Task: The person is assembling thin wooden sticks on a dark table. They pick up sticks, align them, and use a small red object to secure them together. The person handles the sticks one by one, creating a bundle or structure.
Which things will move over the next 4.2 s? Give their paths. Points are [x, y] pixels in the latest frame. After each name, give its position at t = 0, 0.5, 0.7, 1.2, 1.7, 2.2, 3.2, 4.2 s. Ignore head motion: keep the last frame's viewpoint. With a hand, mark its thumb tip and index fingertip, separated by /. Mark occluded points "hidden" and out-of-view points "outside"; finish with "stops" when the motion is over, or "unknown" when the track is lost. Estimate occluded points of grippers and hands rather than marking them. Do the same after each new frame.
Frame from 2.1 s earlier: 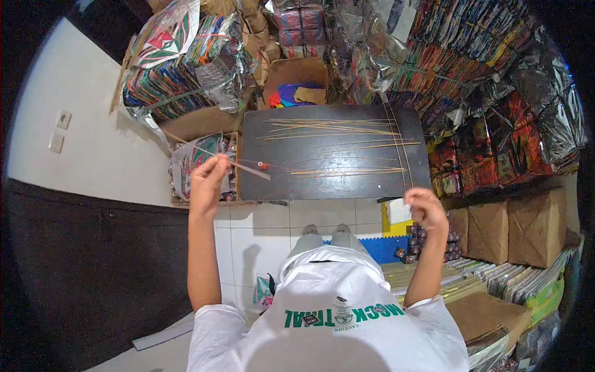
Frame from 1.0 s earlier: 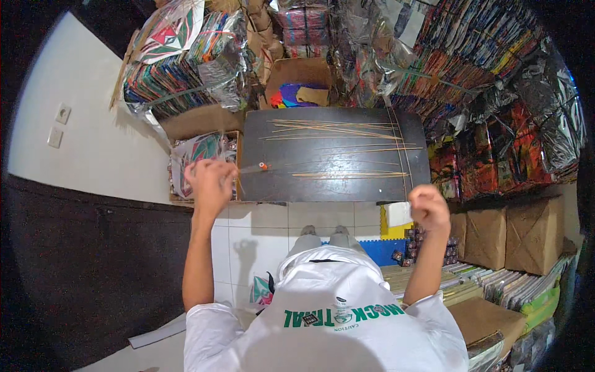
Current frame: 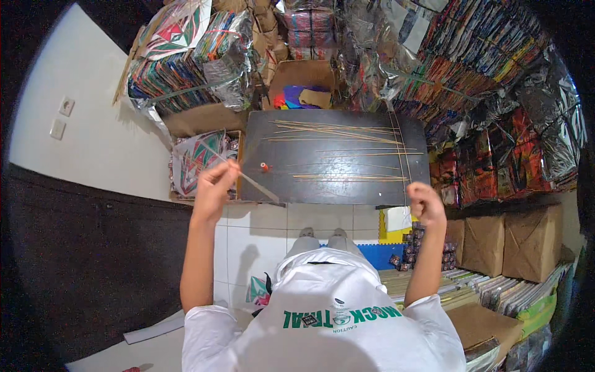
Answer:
crossed thin wooden sticks: [237, 170] [262, 196] [243, 182] [242, 186] [220, 159] [246, 177] [237, 161] [303, 154]
left hand: [236, 173]/[240, 174] [260, 198]/[261, 194] [242, 186]/[245, 186] [242, 186]/[241, 182] [215, 160]/[218, 158] [243, 178]/[246, 175] [231, 164]/[235, 158] [299, 159]/[300, 154]
right hand: [411, 193]/[411, 192] [433, 180]/[433, 180] [417, 182]/[416, 181] [406, 193]/[403, 195] [380, 225]/[377, 228] [409, 179]/[408, 178] [360, 223]/[356, 224] [309, 164]/[306, 157]

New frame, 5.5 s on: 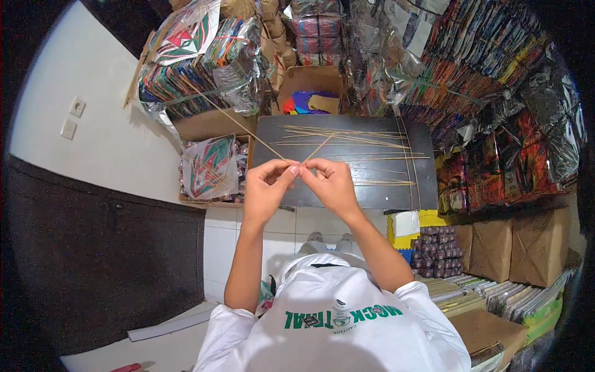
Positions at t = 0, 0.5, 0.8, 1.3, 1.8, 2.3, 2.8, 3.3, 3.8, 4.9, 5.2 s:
crossed thin wooden sticks: [299, 166] [295, 172] [274, 177] [230, 180] [236, 181] [240, 179] [242, 178] [237, 179] [236, 177] [287, 174] [283, 172]
thin red thread: hidden [296, 175] [291, 181] [288, 190] [292, 190] [300, 191] hidden hidden hidden [312, 179] [317, 178]
left hand: [297, 170]/[297, 166] [291, 176]/[293, 171] [269, 175]/[273, 175] [224, 180]/[228, 175] [229, 181]/[232, 178] [233, 179]/[238, 175] [235, 177]/[239, 174] [229, 179]/[233, 174] [227, 177]/[230, 174] [283, 173]/[289, 170] [277, 170]/[283, 168]
right hand: [300, 170]/[301, 170] [298, 177]/[299, 176] [313, 189]/[307, 188] [349, 197]/[345, 198] [352, 200]/[348, 196] [360, 200]/[356, 199] [376, 206]/[365, 197] [390, 197]/[382, 194] [390, 193]/[386, 194] [331, 185]/[332, 180] [339, 196]/[334, 183]

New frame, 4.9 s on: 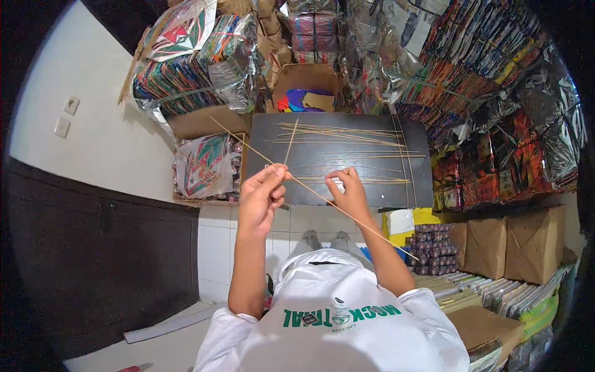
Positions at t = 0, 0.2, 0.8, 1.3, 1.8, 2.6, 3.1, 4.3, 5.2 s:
crossed thin wooden sticks: [284, 172] [280, 170] [318, 184] [318, 187] [323, 198] [294, 192] [319, 205] [295, 190] [318, 197]
thin red thread: [309, 177] [314, 176] [327, 173] [327, 192] [326, 186] [321, 185] [335, 193] [324, 196] [326, 191]
left hand: [281, 171]/[286, 168] [275, 168]/[281, 166] [315, 183]/[319, 181] [310, 183]/[317, 186] [319, 192]/[326, 198] [291, 187]/[297, 191] [317, 199]/[322, 203] [288, 186]/[296, 189] [312, 192]/[316, 193]
right hand: [328, 183]/[328, 178] [337, 194]/[331, 181] [337, 166]/[333, 164] [337, 195]/[332, 193] [332, 181]/[330, 179] [352, 186]/[349, 180] [353, 187]/[352, 184] [351, 206]/[351, 202] [338, 192]/[334, 189]

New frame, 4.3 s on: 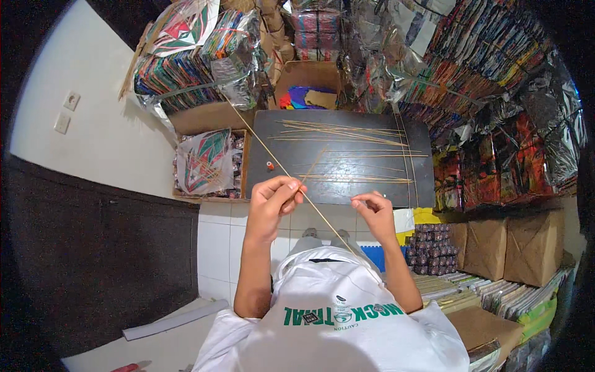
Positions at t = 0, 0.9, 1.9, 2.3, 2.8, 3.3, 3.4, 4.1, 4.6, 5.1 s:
crossed thin wooden sticks: [298, 188] [322, 196] [315, 200] [323, 206] [343, 207] [358, 218] [351, 215] [253, 183] [218, 181] [226, 168]
thin red thread: [327, 194] [330, 190] [323, 204] [336, 204] [346, 203] [361, 216] [353, 213] [260, 170] hidden hidden
left hand: [292, 184]/[300, 187] [316, 191]/[320, 192] [310, 197]/[315, 192] [318, 203]/[324, 202] [345, 210]/[342, 203] [358, 224]/[351, 214] [352, 222]/[344, 213] [257, 184]/[252, 181] [217, 181]/[214, 180] [227, 167]/[226, 166]
right hand: [354, 204]/[354, 201] [342, 191]/[338, 188] [334, 208]/[329, 214] [356, 197]/[350, 211] [349, 207]/[343, 200] [361, 220]/[371, 217] [355, 218]/[370, 215] [265, 163]/[289, 163] [268, 75]/[270, 87] [302, 145]/[294, 142]

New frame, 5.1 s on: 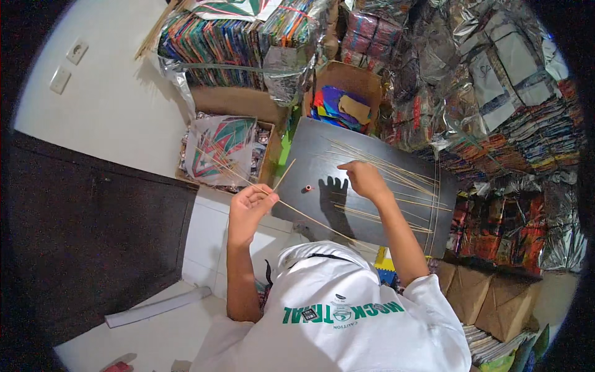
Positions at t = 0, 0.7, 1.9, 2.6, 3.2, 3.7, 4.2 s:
crossed thin wooden sticks: [272, 196] [305, 190] [310, 194] [310, 194] [319, 195] [337, 185] [405, 209]
left hand: [275, 197]/[271, 192] [307, 192]/[302, 186] [312, 195]/[307, 190] [313, 195]/[308, 190] [323, 194]/[317, 190] [335, 182]/[331, 180] [408, 200]/[400, 202]
right hand: [350, 177]/[341, 170] [365, 187]/[364, 173] [366, 179]/[367, 169] [365, 184]/[363, 158] [374, 180]/[375, 170] [391, 218]/[384, 212] [414, 227]/[412, 217]

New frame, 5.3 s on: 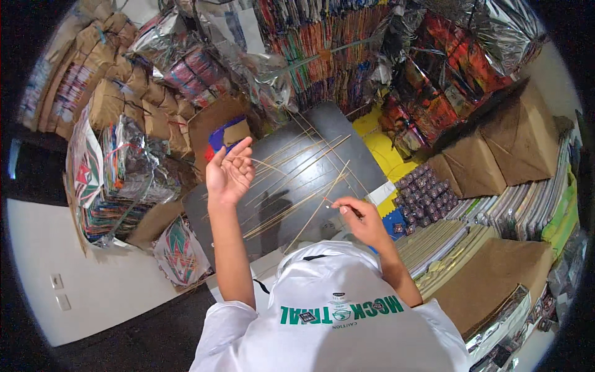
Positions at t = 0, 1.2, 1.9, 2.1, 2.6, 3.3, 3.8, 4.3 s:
crossed thin wooden sticks: [302, 197] [343, 166] [326, 159] [326, 159] [322, 160] [294, 168] stops
thin wooden stick: [260, 177] [260, 177] [260, 177] [260, 177] [260, 177] [260, 177] [245, 189] [224, 198]
left hand: [223, 147]/[249, 141] [297, 198]/[294, 200] [267, 207]/[264, 208] [266, 206]/[265, 206] [268, 208]/[267, 206] [238, 203]/[238, 199] [223, 204]/[222, 198] [184, 221]/[182, 219]
right hand: [344, 208]/[337, 204] [361, 180]/[358, 175] [357, 159]/[356, 157] [359, 157]/[359, 155] [361, 156]/[362, 153] [315, 169]/[316, 162] [277, 179]/[270, 169] [270, 181]/[262, 177]

